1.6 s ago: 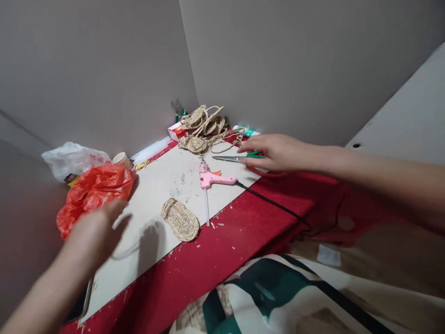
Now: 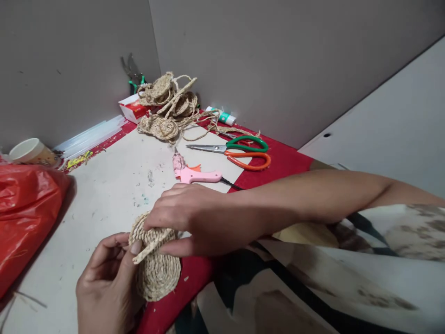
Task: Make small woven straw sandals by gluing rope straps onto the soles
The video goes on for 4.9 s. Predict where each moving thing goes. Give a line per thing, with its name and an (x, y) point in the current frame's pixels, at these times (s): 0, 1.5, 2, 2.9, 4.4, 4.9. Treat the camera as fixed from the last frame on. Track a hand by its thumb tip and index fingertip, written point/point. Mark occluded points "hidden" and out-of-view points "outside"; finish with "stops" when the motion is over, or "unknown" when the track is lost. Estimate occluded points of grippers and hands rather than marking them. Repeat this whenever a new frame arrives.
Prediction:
woven straw sandal with strap: (156, 258) (159, 258) (163, 263) (137, 263) (161, 272) (167, 272)
left hand: (140, 244)/(130, 240) (139, 241)/(133, 235) (148, 242)/(138, 237) (116, 235)/(106, 235) (144, 246)/(132, 236) (151, 247)/(145, 241)
right hand: (162, 250)/(149, 236) (157, 239)/(146, 233) (159, 239)/(153, 233) (152, 211)/(150, 212) (157, 248)/(140, 235) (157, 237)/(155, 237)

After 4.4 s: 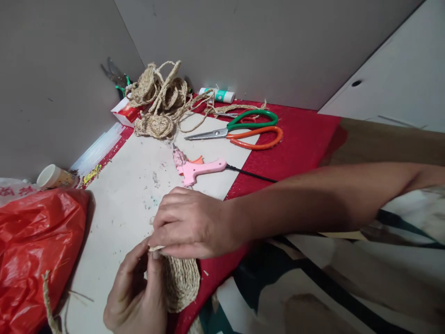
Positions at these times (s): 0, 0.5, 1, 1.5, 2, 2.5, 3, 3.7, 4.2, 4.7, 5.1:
woven straw sandal with strap: (177, 271) (181, 270) (180, 275) (185, 280) (186, 283) (186, 285) (188, 285) (188, 284) (189, 284) (189, 284) (186, 284)
left hand: (157, 250)/(144, 242) (164, 249)/(160, 242) (166, 251)/(164, 248) (169, 257)/(169, 255) (169, 261)/(172, 262) (171, 271)/(171, 269) (173, 273)/(172, 266) (173, 268)/(173, 266) (175, 274)/(174, 275) (173, 264)/(173, 268) (169, 267)/(168, 263)
right hand: (165, 253)/(149, 242) (165, 241)/(166, 240) (167, 248)/(168, 243) (175, 256)/(171, 254) (181, 261)/(176, 262) (181, 266)/(178, 264) (185, 270)/(182, 264) (186, 270)/(187, 266) (185, 269)/(183, 266) (187, 264)/(189, 262) (184, 270)/(175, 264)

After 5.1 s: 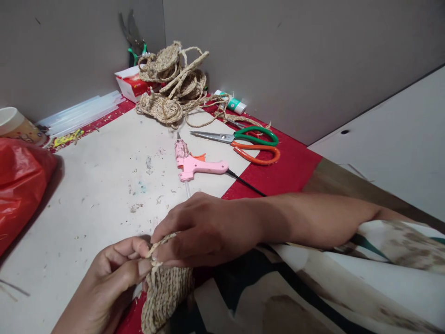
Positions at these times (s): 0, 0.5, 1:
left hand: (148, 261)/(147, 256) (156, 263)/(149, 261) (159, 265)/(155, 266)
right hand: (171, 266)/(158, 259) (172, 269)/(168, 263) (171, 270)/(168, 264)

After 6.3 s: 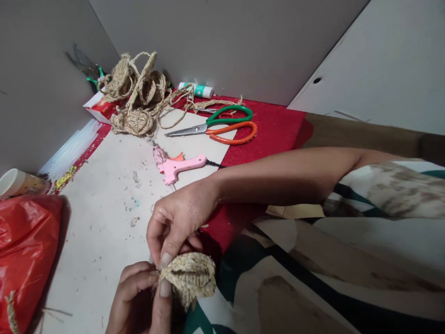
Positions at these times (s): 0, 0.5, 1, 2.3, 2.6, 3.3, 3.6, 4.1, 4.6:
woven straw sandal with strap: (189, 277) (191, 283) (193, 280) (198, 284) (183, 276) (174, 281) (172, 283) (170, 286) (174, 286)
right hand: (165, 274)/(163, 269) (168, 274)/(172, 269) (166, 270)/(172, 264) (163, 272)/(172, 267) (141, 242)/(153, 247) (163, 255)/(172, 246) (165, 258)/(172, 247) (160, 259)/(165, 247) (165, 257)/(170, 252)

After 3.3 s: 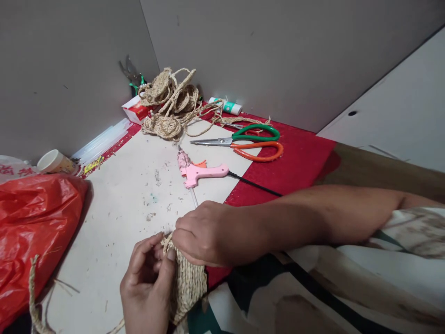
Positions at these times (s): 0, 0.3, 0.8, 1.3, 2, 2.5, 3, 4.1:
woven straw sandal with strap: (186, 276) (184, 278) (182, 280) (186, 281) (187, 282) (182, 283) (160, 259) (161, 256)
left hand: (173, 251)/(162, 239) (172, 251)/(169, 240) (170, 252)/(161, 244) (172, 254)/(162, 243) (175, 257)/(175, 245) (172, 250)/(168, 236) (136, 237)/(133, 235) (123, 254)/(121, 251)
right hand: (180, 249)/(187, 243) (181, 252)/(187, 244) (177, 252)/(182, 242) (180, 252)/(186, 248) (183, 249)/(185, 245) (179, 257)/(177, 246) (163, 247)/(181, 248) (167, 235)/(177, 237)

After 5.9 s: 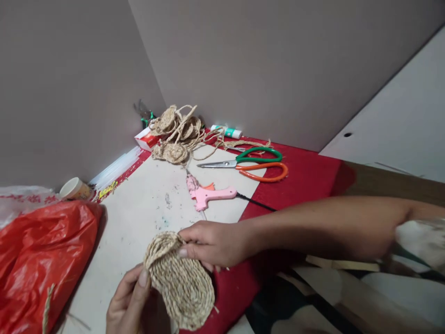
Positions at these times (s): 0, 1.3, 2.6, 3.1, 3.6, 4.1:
woven straw sandal with strap: (179, 280) (179, 278) (188, 286) (183, 283) (174, 278) (185, 281)
left hand: (149, 275)/(147, 269) (157, 266)/(150, 251) (167, 271)/(162, 253) (162, 269)/(157, 253) (162, 271)/(155, 254) (173, 302)/(178, 277)
right hand: (181, 257)/(191, 260) (179, 259)/(192, 264) (184, 270)/(175, 255) (182, 263)/(172, 236) (180, 267)/(180, 256) (192, 279)/(172, 265)

